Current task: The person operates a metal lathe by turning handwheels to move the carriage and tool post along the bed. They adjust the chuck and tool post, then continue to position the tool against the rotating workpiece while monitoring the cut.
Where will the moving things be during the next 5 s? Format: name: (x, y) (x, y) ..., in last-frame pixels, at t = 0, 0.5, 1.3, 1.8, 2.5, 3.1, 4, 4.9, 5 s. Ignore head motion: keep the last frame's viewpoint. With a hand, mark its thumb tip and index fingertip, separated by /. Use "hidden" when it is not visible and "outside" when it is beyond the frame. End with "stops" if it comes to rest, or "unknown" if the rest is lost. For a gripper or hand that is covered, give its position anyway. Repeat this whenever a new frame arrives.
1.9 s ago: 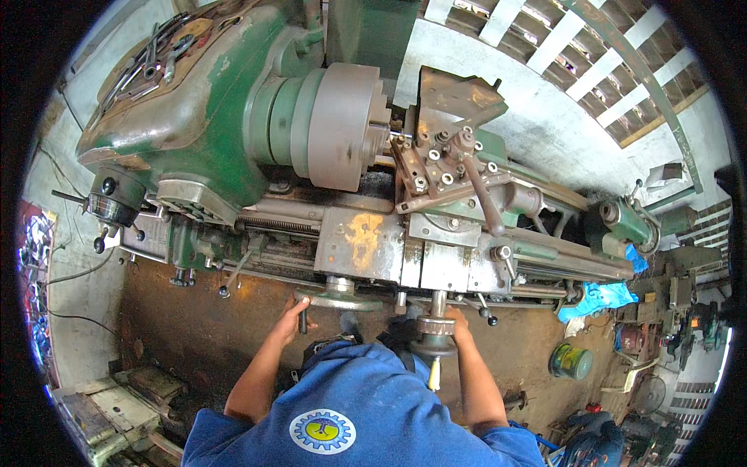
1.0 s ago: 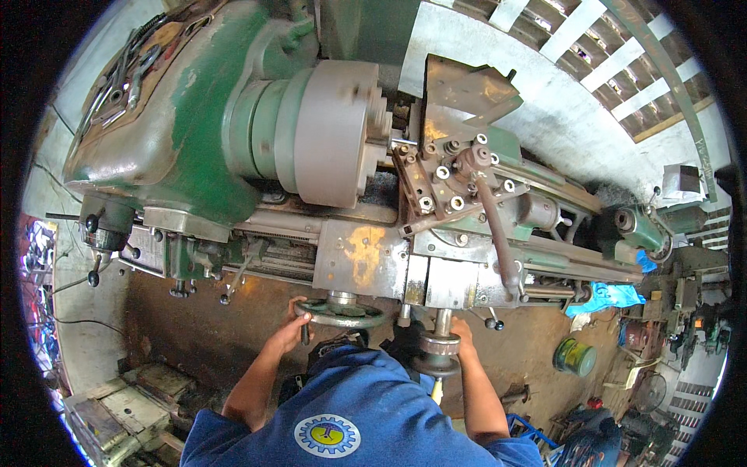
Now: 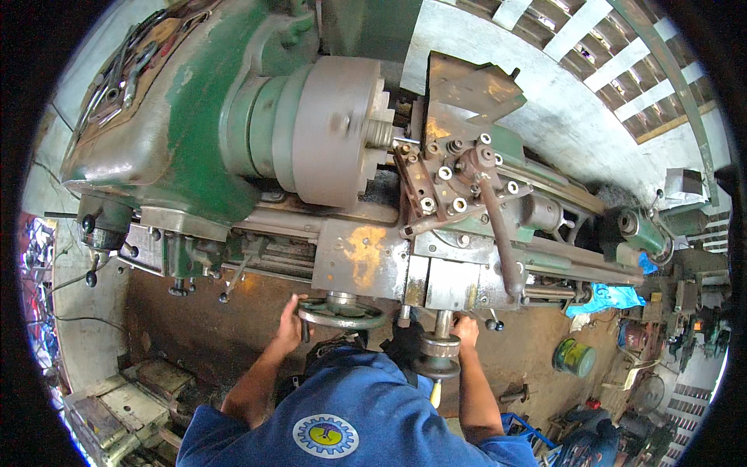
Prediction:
left hand: (300, 301)/(307, 298) (300, 298)/(310, 297) (301, 296)/(312, 296) (299, 294)/(312, 294) (299, 295)/(312, 294) (301, 289)/(315, 300) (305, 294)/(315, 313) (346, 317)/(339, 309) (338, 332)/(331, 325)
right hand: (448, 316)/(454, 316) (470, 329)/(471, 334) (451, 363)/(435, 352) (455, 363)/(423, 347) (454, 363)/(426, 347) (443, 373)/(464, 352) (455, 363)/(441, 353) stops

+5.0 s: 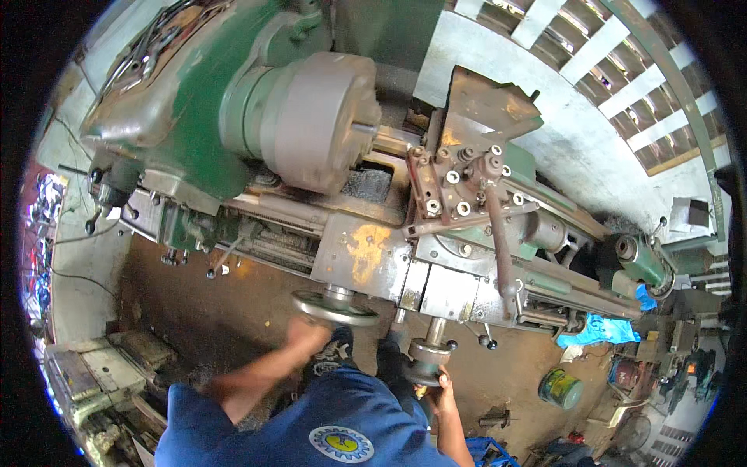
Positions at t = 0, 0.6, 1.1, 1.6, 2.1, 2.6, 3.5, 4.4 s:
small cross-slide handwheel with cream handle: (425, 372) (441, 370) stops
lathe carriage with tool post: (418, 257) (437, 265) stops
speed selector lever with black knob: (96, 175) (96, 175) (96, 175) (96, 175) (101, 170) (105, 159) (66, 154) (65, 161)
round metal bearing: hidden hidden hidden hidden (168, 34) (168, 34) (168, 34) (150, 50)
left hand: (328, 326)/(322, 318) (348, 329)/(347, 323) (372, 333)/(364, 327) (261, 340)/(259, 333) (104, 161)/(98, 162) (103, 148)/(106, 153) (78, 134)/(75, 148) (163, 34)/(162, 46)
right hand: (442, 377)/(428, 362) (460, 356)/(471, 352) (472, 335)/(481, 331) (456, 354)/(476, 344) (398, 330)/(415, 315) (397, 331)/(412, 321) (399, 332)/(409, 330) (406, 385)/(405, 382)

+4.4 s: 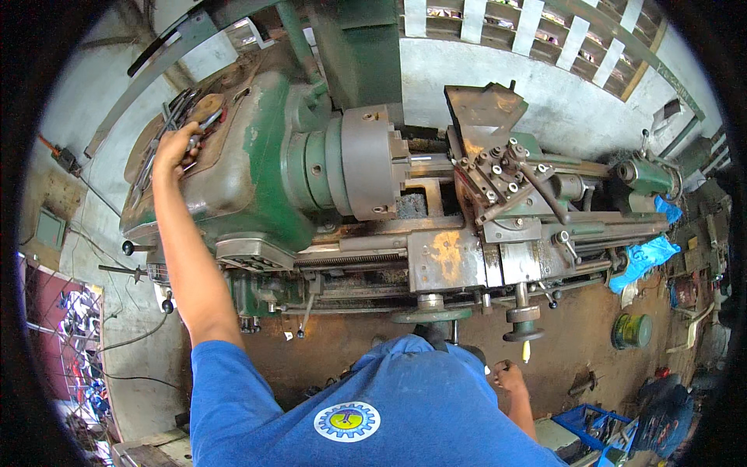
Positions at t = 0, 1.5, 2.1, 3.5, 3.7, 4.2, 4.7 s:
round gray lathe chuck: (372, 162) (372, 164) (374, 167) (375, 167) (372, 168) (348, 170) (348, 170)
round metal bearing: (190, 140) (437, 165) (423, 167) (442, 164) (442, 163) (361, 67) (228, 114)
left hand: (198, 125)/(198, 136) (396, 130)/(384, 124) (393, 130)/(386, 124) (391, 132)/(385, 124) (396, 133)/(388, 123) (368, 207)/(365, 202) (133, 222)/(148, 227)
right hand: (496, 372)/(494, 371) (428, 169)/(429, 172) (416, 169)/(417, 171) (434, 166)/(433, 170) (434, 166)/(434, 170) (338, 85)/(339, 78) (224, 119)/(232, 107)

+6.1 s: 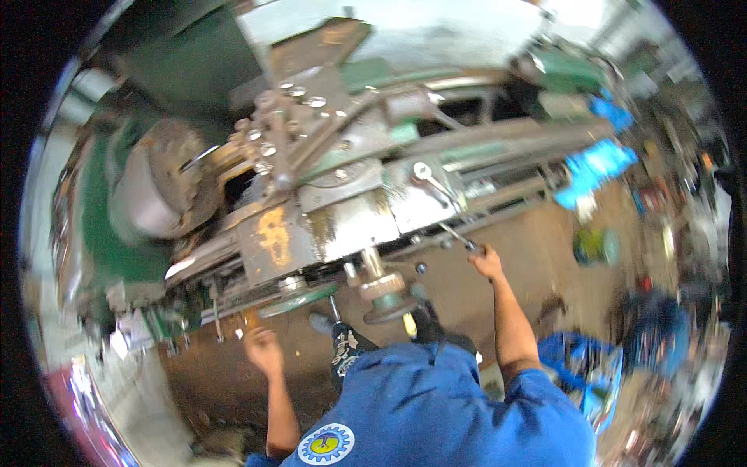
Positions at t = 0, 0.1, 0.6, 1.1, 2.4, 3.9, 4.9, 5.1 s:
large green carriage handwheel: (298, 299) (298, 299) (296, 299) (298, 297) (316, 293) (301, 300) (289, 301) (289, 301)
small cross-slide handwheel with cream handle: (389, 308) (389, 308) (389, 308) (389, 308) (372, 314) (362, 317) (369, 303) (372, 304)
lathe carriage with tool post: (324, 212) (324, 212) (324, 212) (318, 213) (343, 210) (327, 212) (313, 219) (313, 219)
left hand: (266, 332)/(260, 330) (322, 335)/(305, 325) (352, 314)/(334, 309) (343, 290)/(334, 299) (319, 301)/(317, 303) (263, 301)/(268, 305) (407, 301)/(406, 289) (412, 299)/(398, 289)
right hand: (469, 261)/(476, 248) (459, 258)/(469, 237) (468, 242)/(480, 233) (463, 252)/(472, 241) (416, 277)/(419, 273) (390, 315)/(403, 287) (399, 323)/(404, 295) (411, 319)/(407, 296)

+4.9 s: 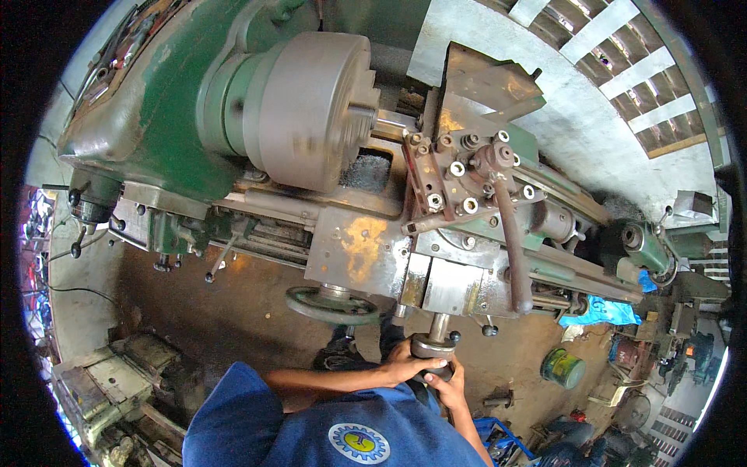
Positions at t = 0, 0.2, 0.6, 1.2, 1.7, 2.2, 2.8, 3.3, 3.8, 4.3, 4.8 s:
small cross-slide handwheel with cream handle: (432, 364) (432, 365) (428, 369) (431, 367) (429, 376) stops
left hand: (441, 363)/(438, 347) (448, 365)/(432, 344) (441, 353)/(441, 334) (445, 361)/(434, 331) (435, 369)/(442, 335) (443, 371)/(441, 345) (446, 369)/(437, 344) (446, 368)/(434, 343) (449, 366)/(431, 342) (439, 365)/(440, 332) (444, 365)/(441, 345)
right hand: (425, 377)/(436, 352) (435, 378)/(433, 351) (447, 371)/(435, 348) (419, 377)/(453, 356) (451, 382)/(430, 356) (459, 377)/(425, 366) (460, 374)/(421, 369) (461, 371)/(419, 372) (460, 369)/(419, 371) (408, 389)/(444, 368) (417, 389)/(439, 375)

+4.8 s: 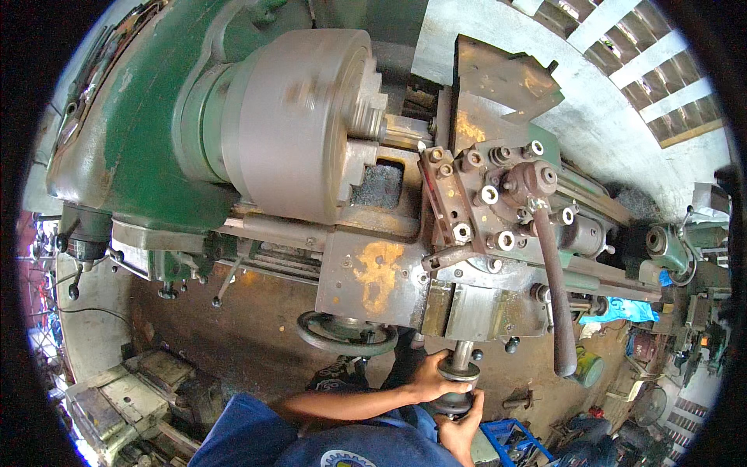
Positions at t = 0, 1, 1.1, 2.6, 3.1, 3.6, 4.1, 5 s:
small cross-slide handwheel with cream handle: (452, 398) (452, 404) (452, 404) (451, 389) (451, 386) (454, 368) (445, 365) (446, 363)
left hand: (467, 389)/(463, 365) (471, 391)/(460, 370) (471, 391)/(460, 370) (335, 326)/(326, 331) (329, 327)/(320, 326) (357, 343)/(345, 341) (461, 367)/(460, 352) (463, 366)/(462, 356)
right hand: (439, 412)/(462, 396) (442, 419)/(464, 398) (442, 419)/(464, 398) (444, 407)/(466, 387) (449, 406)/(467, 383) (482, 333)/(477, 333) (501, 408)/(487, 419) (385, 446)/(403, 446)

